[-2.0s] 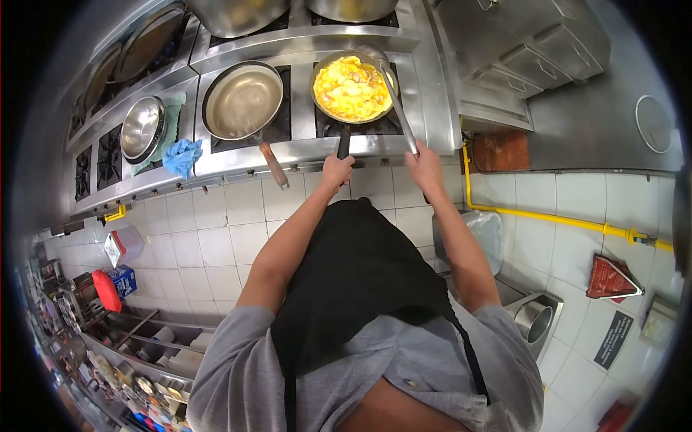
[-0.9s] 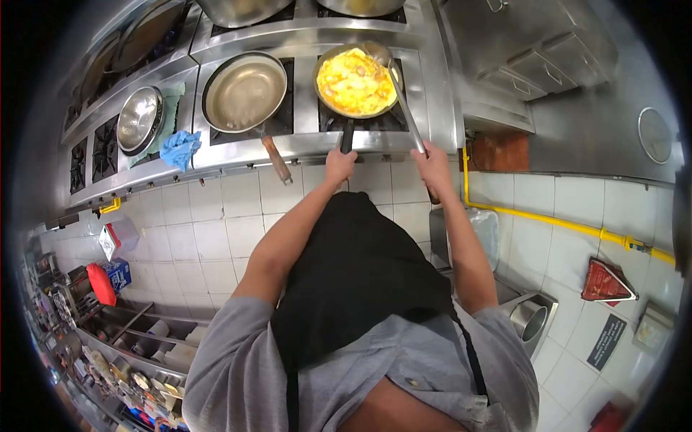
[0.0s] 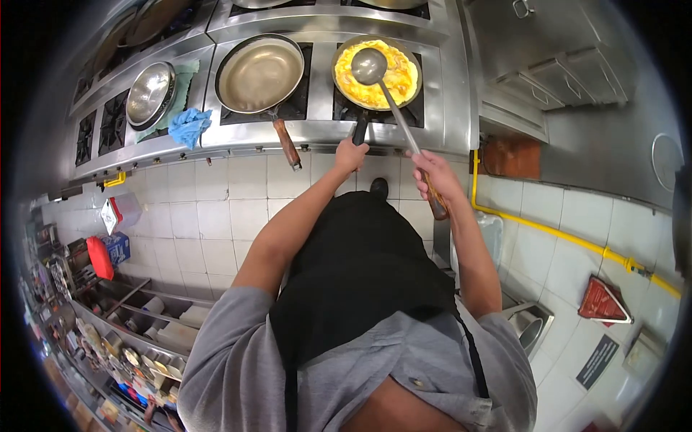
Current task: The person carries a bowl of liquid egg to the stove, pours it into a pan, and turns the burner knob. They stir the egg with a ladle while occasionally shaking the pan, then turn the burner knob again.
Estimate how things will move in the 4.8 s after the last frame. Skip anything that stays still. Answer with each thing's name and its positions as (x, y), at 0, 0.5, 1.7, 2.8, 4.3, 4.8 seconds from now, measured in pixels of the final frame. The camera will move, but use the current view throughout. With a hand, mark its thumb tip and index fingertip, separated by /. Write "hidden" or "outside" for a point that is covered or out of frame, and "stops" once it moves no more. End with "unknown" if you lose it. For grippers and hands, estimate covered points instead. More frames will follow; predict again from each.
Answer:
steel ladle with wooden handle: (401, 121) (419, 102) (427, 112) (422, 126) (492, 220) (425, 142)
left hand: (365, 147)/(361, 150) (418, 153)/(407, 142) (503, 283)/(507, 253) (353, 168)/(344, 163) (374, 252)/(372, 243) (304, 255)/(299, 248)
right hand: (414, 154)/(407, 156) (441, 132)/(431, 133) (444, 142)/(437, 142) (419, 159)/(418, 165) (475, 270)/(468, 251) (423, 188)/(427, 180)

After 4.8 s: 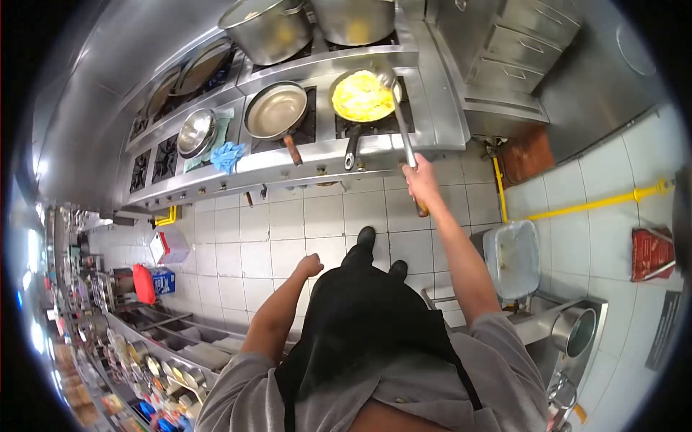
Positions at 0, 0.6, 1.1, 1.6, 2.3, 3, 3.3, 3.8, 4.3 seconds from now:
steel ladle with wooden handle: (403, 132) (398, 112) (435, 102) (433, 110) (433, 116) stops
left hand: (323, 265)/(319, 260) (332, 257)/(329, 254) (327, 244)/(323, 241) (354, 234)/(349, 235) (370, 263)/(366, 264) (357, 316)/(358, 318) (355, 307)/(356, 309) (356, 305)/(356, 306) (354, 151)/(347, 157)
right hand: (407, 168)/(411, 161) (399, 152)/(398, 148) (431, 126)/(428, 121) (434, 140)/(441, 133) (372, 190)/(373, 189) (360, 167)/(366, 170) (361, 168)/(365, 170) (358, 172)/(366, 174) (422, 223)/(426, 223)

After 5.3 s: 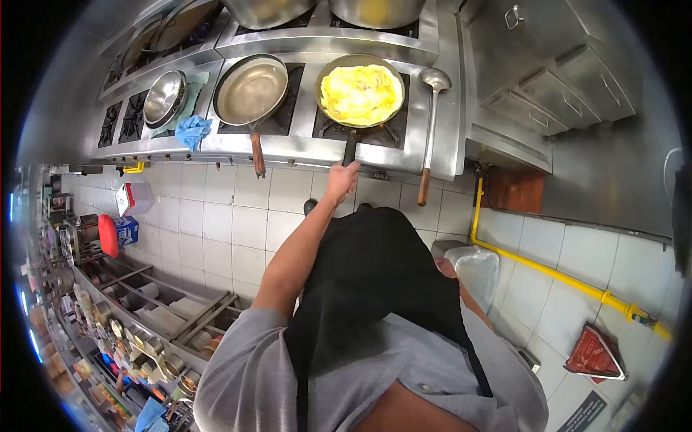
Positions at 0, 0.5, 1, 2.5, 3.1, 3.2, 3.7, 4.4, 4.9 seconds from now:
black-handled frying pan with egg: (360, 92) (350, 105) (343, 100) (352, 92) (357, 93) (357, 93) (353, 90) stops
steel ladle with wooden handle: (430, 135) (430, 135) (430, 135) (394, 140) (386, 131) (386, 130) (385, 121) (375, 117) (371, 115)
left hand: (358, 166)/(352, 176) (359, 180)/(354, 188) (350, 180)/(346, 186) (338, 166)/(332, 169) stops
right hand: (431, 260)/(432, 266) (435, 249)/(433, 253) (427, 246)/(426, 248) (442, 179)/(450, 170) (425, 164)/(431, 151) (425, 163)/(431, 149) (420, 148)/(426, 134) (406, 145)/(407, 121) (399, 136)/(399, 116)

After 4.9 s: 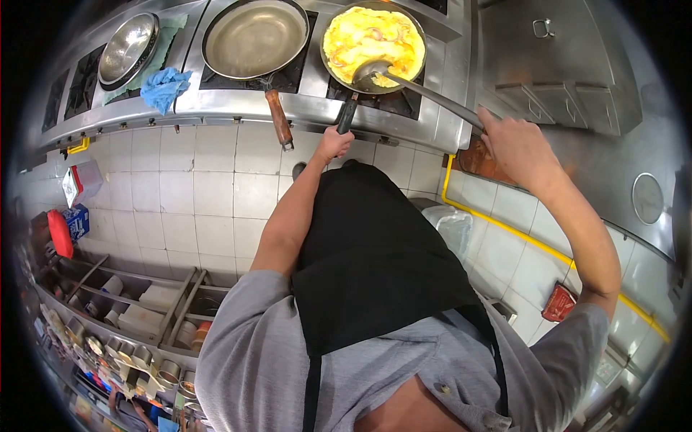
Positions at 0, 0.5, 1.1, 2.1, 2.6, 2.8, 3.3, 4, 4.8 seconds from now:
steel ladle with wooden handle: (435, 96) (433, 109) (430, 119) (435, 109) (430, 103) (431, 105) (431, 109) (448, 132) (450, 125)
right hand: (489, 138)/(489, 118) (483, 158)/(485, 143) (476, 176)/(478, 161) (486, 157)/(486, 140) (485, 149)/(489, 137) (485, 152)/(488, 136) (484, 159)/(485, 144) (470, 181)/(471, 176) (469, 173)/(472, 168)

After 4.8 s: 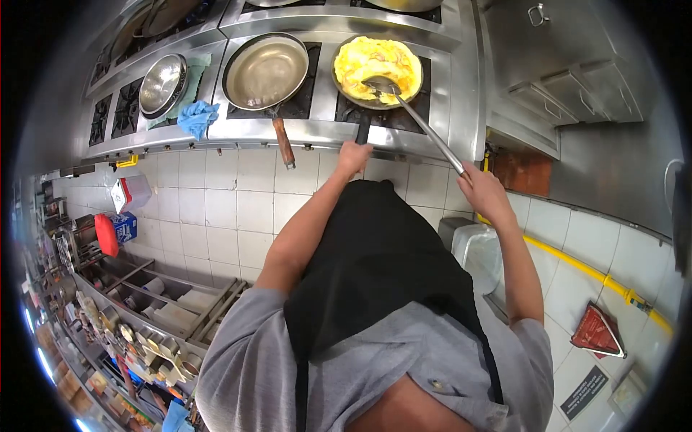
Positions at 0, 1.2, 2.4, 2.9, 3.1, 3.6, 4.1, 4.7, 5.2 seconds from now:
steel ladle with wooden handle: (429, 132) (450, 127) (434, 112) (423, 110) (421, 112) (453, 128) (463, 111) (457, 117) (459, 121)
left hand: (369, 149)/(365, 155) (379, 163)/(373, 169) (384, 156)/(379, 161) (377, 148)/(371, 151) (375, 146)/(369, 150) (369, 152)/(364, 152) (337, 198)/(323, 195) (357, 233)/(348, 233) (311, 274)/(304, 271)
right hand: (462, 180)/(468, 175) (455, 186)/(455, 177) (440, 159)/(443, 154) (438, 164)/(442, 157) (438, 170)/(445, 159) (462, 179)/(450, 171) (455, 155)/(463, 150) (433, 153)/(440, 144) (360, 190)/(362, 191)

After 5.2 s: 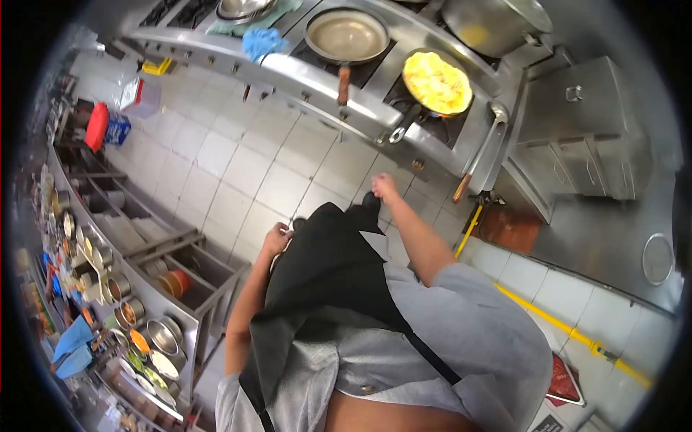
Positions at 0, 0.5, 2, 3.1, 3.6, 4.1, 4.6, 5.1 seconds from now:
black-handled frying pan with egg: (438, 82) (438, 82) (423, 76) (462, 83) (468, 85) (472, 80) (465, 65) (347, 60)
left hand: (293, 234)/(286, 230) (274, 277)/(273, 278) (261, 263)/(261, 263) (378, 181)/(378, 162) (364, 171)/(363, 161) (375, 176)/(375, 167) (344, 178)/(344, 172) (237, 180)/(247, 177)
right hand: (372, 176)/(373, 178) (378, 137)/(380, 144) (410, 112)/(408, 120) (431, 133)/(435, 134) (431, 140)/(431, 143) (420, 127)/(420, 133) (422, 122)/(419, 132) (351, 158)/(354, 166)

